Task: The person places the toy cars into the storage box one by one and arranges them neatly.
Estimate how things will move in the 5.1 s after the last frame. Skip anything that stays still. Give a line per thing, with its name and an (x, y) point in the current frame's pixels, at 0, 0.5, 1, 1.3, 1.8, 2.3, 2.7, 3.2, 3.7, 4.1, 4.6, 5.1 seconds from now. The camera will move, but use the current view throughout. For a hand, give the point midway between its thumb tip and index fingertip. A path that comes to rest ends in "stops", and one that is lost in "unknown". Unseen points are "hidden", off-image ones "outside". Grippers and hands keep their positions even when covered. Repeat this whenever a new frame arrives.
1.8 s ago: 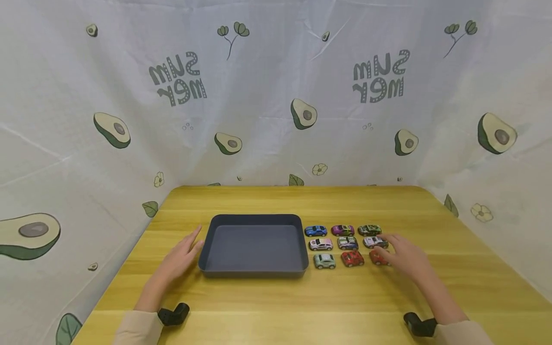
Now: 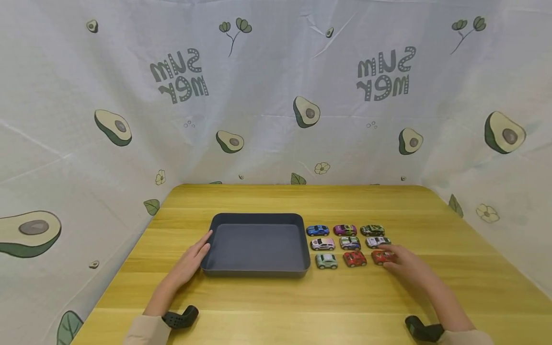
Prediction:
red toy car with white and yellow markings: (383, 257) (383, 257) (383, 257) (383, 256) (380, 251) (370, 241) (351, 238) (331, 234) (317, 235) (307, 237) (296, 240) (287, 244)
right hand: (392, 258) (392, 260) (391, 258) (391, 259) (387, 253) (377, 243) (361, 238) (341, 235) (326, 237) (317, 238) (304, 243) (294, 245)

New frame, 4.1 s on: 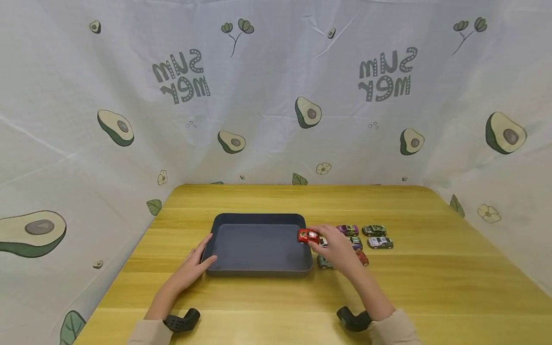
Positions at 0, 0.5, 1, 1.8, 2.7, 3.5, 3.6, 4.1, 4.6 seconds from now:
red toy car with white and yellow markings: (309, 237) (297, 240) (288, 243) (263, 250) (246, 258) (239, 262) stops
right hand: (318, 238) (305, 243) (295, 245) (270, 252) (251, 261) (246, 265) (246, 266) (246, 266) (248, 262)

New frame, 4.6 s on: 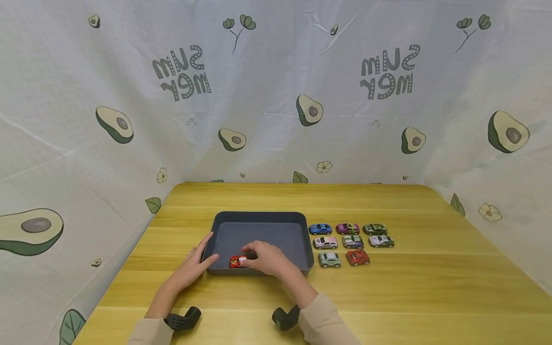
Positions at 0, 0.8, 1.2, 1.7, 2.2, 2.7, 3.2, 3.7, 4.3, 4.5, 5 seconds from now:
right hand: (249, 260) (266, 247) (279, 240) (293, 235) (311, 234) (332, 235) (353, 235) (369, 235) (383, 239) (384, 240) (389, 243)

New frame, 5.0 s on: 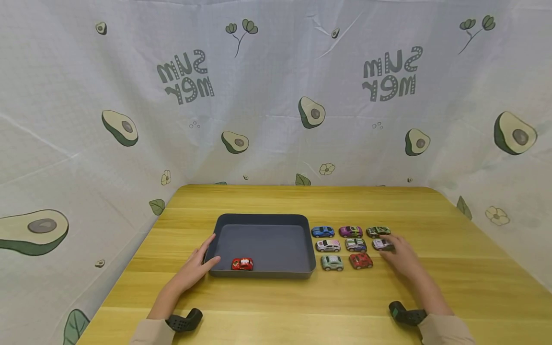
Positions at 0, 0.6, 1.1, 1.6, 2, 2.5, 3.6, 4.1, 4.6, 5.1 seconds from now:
white and black toy police car: (385, 244) (384, 244) (385, 244) (377, 239) (357, 236) (335, 236) (292, 240) (273, 245) (257, 247) (248, 247)
right hand: (393, 246) (395, 246) (395, 246) (385, 241) (366, 237) (345, 237) (300, 244) (282, 248) (266, 250) (256, 250)

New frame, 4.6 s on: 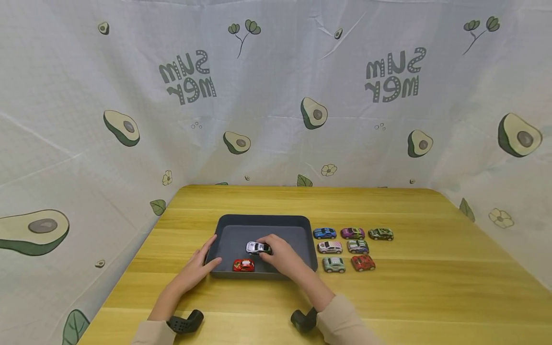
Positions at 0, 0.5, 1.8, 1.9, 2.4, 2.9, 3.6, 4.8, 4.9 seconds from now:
white and black toy police car: (259, 248) (249, 248) (246, 251) stops
right hand: (267, 251) (257, 251) (257, 251) (259, 250) (273, 241) (297, 234) (338, 224) (394, 227) (394, 229)

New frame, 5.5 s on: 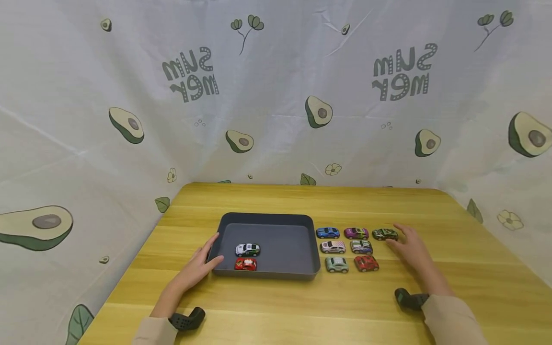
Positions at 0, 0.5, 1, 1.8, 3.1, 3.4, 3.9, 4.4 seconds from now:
green camouflage toy car: (386, 234) (383, 234) (384, 235) (387, 232) (348, 229) (333, 228) (314, 228) (295, 229)
right hand: (401, 232) (395, 233) (395, 235) (398, 234) (358, 230) (343, 230) (323, 231) (305, 232)

